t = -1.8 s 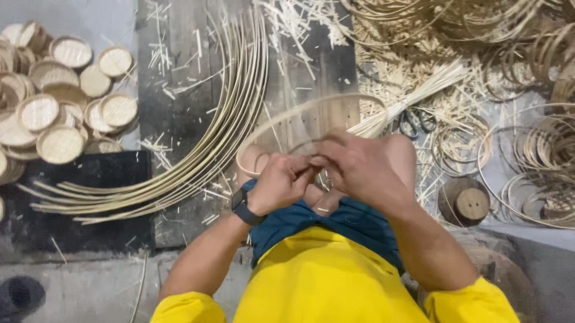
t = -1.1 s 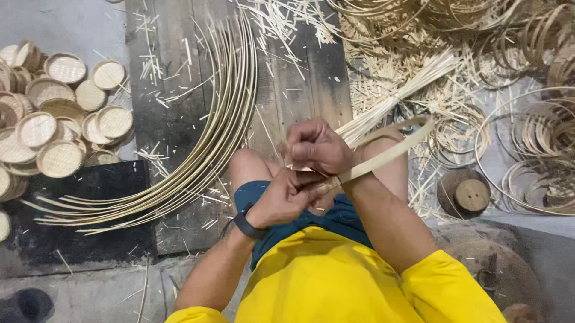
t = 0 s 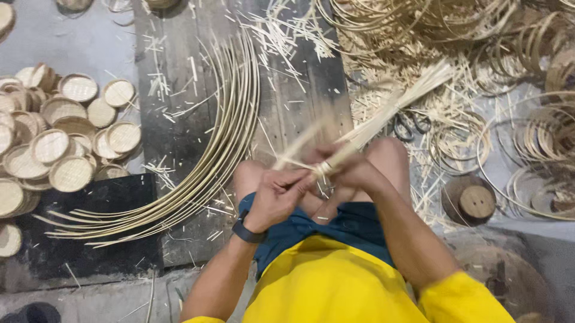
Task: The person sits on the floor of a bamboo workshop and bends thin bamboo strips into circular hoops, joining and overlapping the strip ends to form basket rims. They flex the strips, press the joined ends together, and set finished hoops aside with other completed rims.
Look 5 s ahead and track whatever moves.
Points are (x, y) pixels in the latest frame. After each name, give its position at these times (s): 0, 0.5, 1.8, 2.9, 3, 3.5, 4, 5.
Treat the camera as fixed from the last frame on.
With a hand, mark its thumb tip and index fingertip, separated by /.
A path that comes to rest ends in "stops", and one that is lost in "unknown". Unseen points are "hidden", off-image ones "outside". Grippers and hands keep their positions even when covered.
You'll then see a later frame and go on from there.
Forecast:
bamboo hoop: (334, 130) (305, 144) (334, 250) (247, 200) (248, 199) (246, 152) (253, 151) (364, 169)
thin bamboo binding strip: (304, 165) (289, 167) (293, 165) (320, 168) (323, 166) (327, 173) (330, 166) (310, 157)
left hand: (310, 180)/(317, 172) (281, 168)/(278, 155) (294, 169)/(296, 165) (315, 143)/(319, 148) (315, 144)/(316, 152) (321, 153)/(331, 160) (326, 154)/(335, 168) (303, 139)/(311, 148)
right hand: (309, 164)/(301, 163) (302, 169)/(297, 169) (288, 149)/(292, 146) (321, 164)/(326, 164) (321, 165)/(326, 164) (327, 155)/(321, 155) (320, 133)/(322, 140) (318, 160)/(328, 155)

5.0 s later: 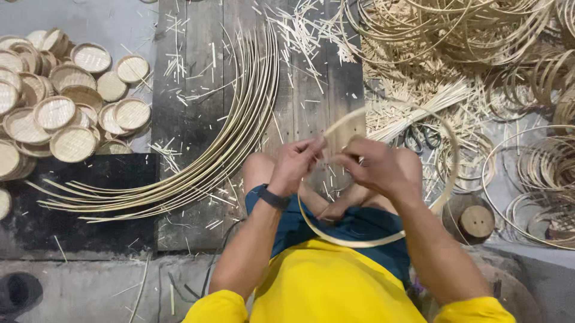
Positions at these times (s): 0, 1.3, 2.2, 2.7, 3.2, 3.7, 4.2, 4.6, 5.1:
bamboo hoop: (377, 175) (343, 157) (335, 163) (340, 157) (336, 138) hidden hidden hidden hidden
long flat bamboo strip: hidden hidden hidden hidden hidden hidden (229, 157) (214, 153) (308, 178)
left hand: (319, 138)/(325, 148) (273, 124)/(272, 135) (259, 122)/(266, 144) (267, 105)/(269, 127) (249, 116)/(268, 121) (231, 151)/(227, 151) (227, 170)/(215, 160) (213, 148)/(209, 146) (254, 192)/(258, 186)
right hand: (334, 161)/(343, 157) (418, 94)/(412, 93) (403, 102)/(391, 126) (426, 111)/(411, 130) (408, 146)/(398, 144) (507, 134)/(488, 144) (375, 185)/(379, 187) (378, 182)/(381, 184) (497, 137)/(466, 119)

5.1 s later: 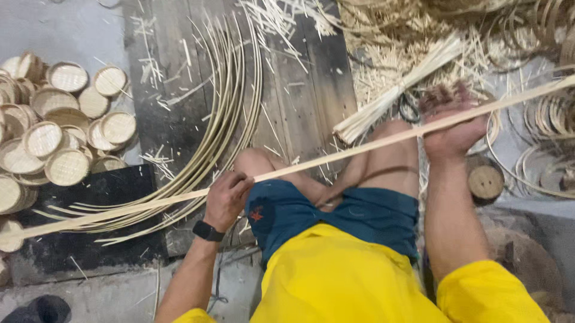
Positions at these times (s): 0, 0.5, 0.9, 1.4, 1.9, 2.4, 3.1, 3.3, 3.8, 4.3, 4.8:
long flat bamboo strip: (301, 167) (290, 174) (311, 188) (328, 183) (311, 169) (312, 169) (315, 174) (317, 176) (316, 181) (326, 180) (321, 175)
left hand: (250, 188)/(252, 182) (181, 178)/(145, 185) (66, 194)/(69, 178) (215, 142)/(222, 147) (309, 144)/(309, 154) (314, 152)/(313, 160) (318, 157)/(319, 170) (321, 164)/(317, 177) (318, 174)/(307, 191) (302, 184)/(310, 188) (283, 182)/(296, 182)
right hand: (495, 93)/(460, 78) (551, 112)/(543, 110) (503, 110)/(501, 105) (410, 106)/(407, 100) (353, 146)/(326, 149) (352, 149)/(333, 142) (348, 152)/(337, 142) (354, 163)/(334, 150) (345, 174)/(328, 171) (336, 177)/(353, 155) (330, 173)/(352, 157)

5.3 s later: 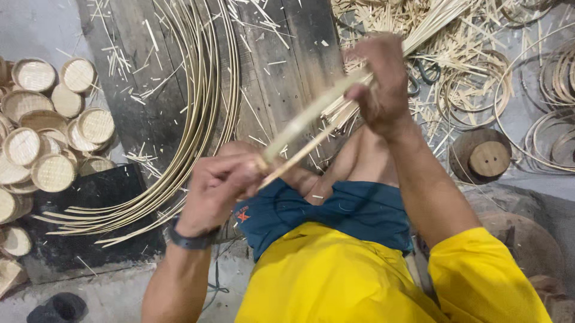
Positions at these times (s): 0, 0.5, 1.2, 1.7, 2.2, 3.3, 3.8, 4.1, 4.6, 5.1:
long flat bamboo strip: (314, 126) (232, 143) (249, 153) (320, 165) (319, 166) (321, 159) (306, 157) (322, 160) (309, 149) (288, 141)
thin bamboo binding strip: hidden hidden (327, 112) (339, 172) (354, 180) (289, 155) (291, 181) (306, 170) (269, 156) (277, 158)
left hand: (247, 167)/(262, 167) (161, 204)/(184, 197) (183, 197)/(202, 191) (279, 180)/(292, 184) (292, 182)/(290, 201) (302, 172)/(308, 180) (283, 153)/(287, 164) (294, 178)/(298, 188) (284, 166)/(294, 161) (265, 149)/(272, 154)
right hand: (354, 82)/(355, 77) (340, 100)/(338, 100) (329, 121)/(327, 113) (318, 193)/(322, 196) (313, 196)/(318, 202) (295, 164)/(303, 153) (314, 212)/(312, 217) (301, 118)/(308, 134) (305, 200)/(300, 192) (302, 161)/(299, 168)

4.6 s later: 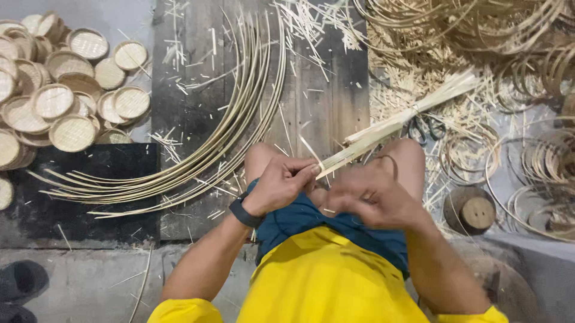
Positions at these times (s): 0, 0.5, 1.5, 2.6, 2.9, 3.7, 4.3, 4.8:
long flat bamboo strip: (341, 160) (322, 151) (319, 124) (323, 118) (366, 147) (304, 128) (294, 127) (322, 221)
thin bamboo binding strip: (312, 154) (318, 158) (319, 154) (317, 150) (314, 119) (299, 136) (276, 161) (283, 142)
left hand: (316, 170)/(324, 169) (301, 152)/(303, 160) (301, 142)/(305, 141) (299, 144)/(303, 145) (334, 179)/(340, 177) (278, 154)/(274, 141) (281, 169)/(270, 168) (292, 152)/(289, 153)
right hand: (335, 200)/(331, 192) (340, 165)/(336, 170) (325, 188)/(328, 187) (333, 155)/(329, 160) (306, 128)/(303, 139) (281, 149)/(280, 146) (270, 157)/(268, 157) (298, 141)/(296, 136)

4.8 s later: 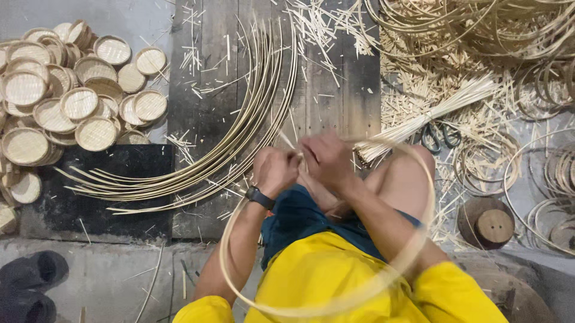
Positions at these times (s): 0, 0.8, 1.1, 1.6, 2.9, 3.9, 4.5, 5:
long flat bamboo strip: (328, 226) (239, 179) (234, 152) (235, 162) (401, 152) (379, 194) (363, 188) (404, 198)
thin bamboo binding strip: (291, 146) (298, 107) (301, 99) (306, 123) (321, 132) (319, 158) hidden hidden
left hand: (300, 156)/(298, 156) (324, 147)/(330, 146) (329, 140)/(329, 153) (330, 142)/(333, 152) (314, 143)/(315, 148) (316, 163)/(313, 170) (300, 145)/(306, 159) (330, 124)/(339, 166)
right hand: (306, 145)/(304, 140) (330, 153)/(335, 154) (333, 158)/(336, 158) (334, 168)/(335, 163) (323, 109)/(315, 115) (318, 139)/(319, 147) (332, 160)/(338, 162) (340, 165)/(365, 149)

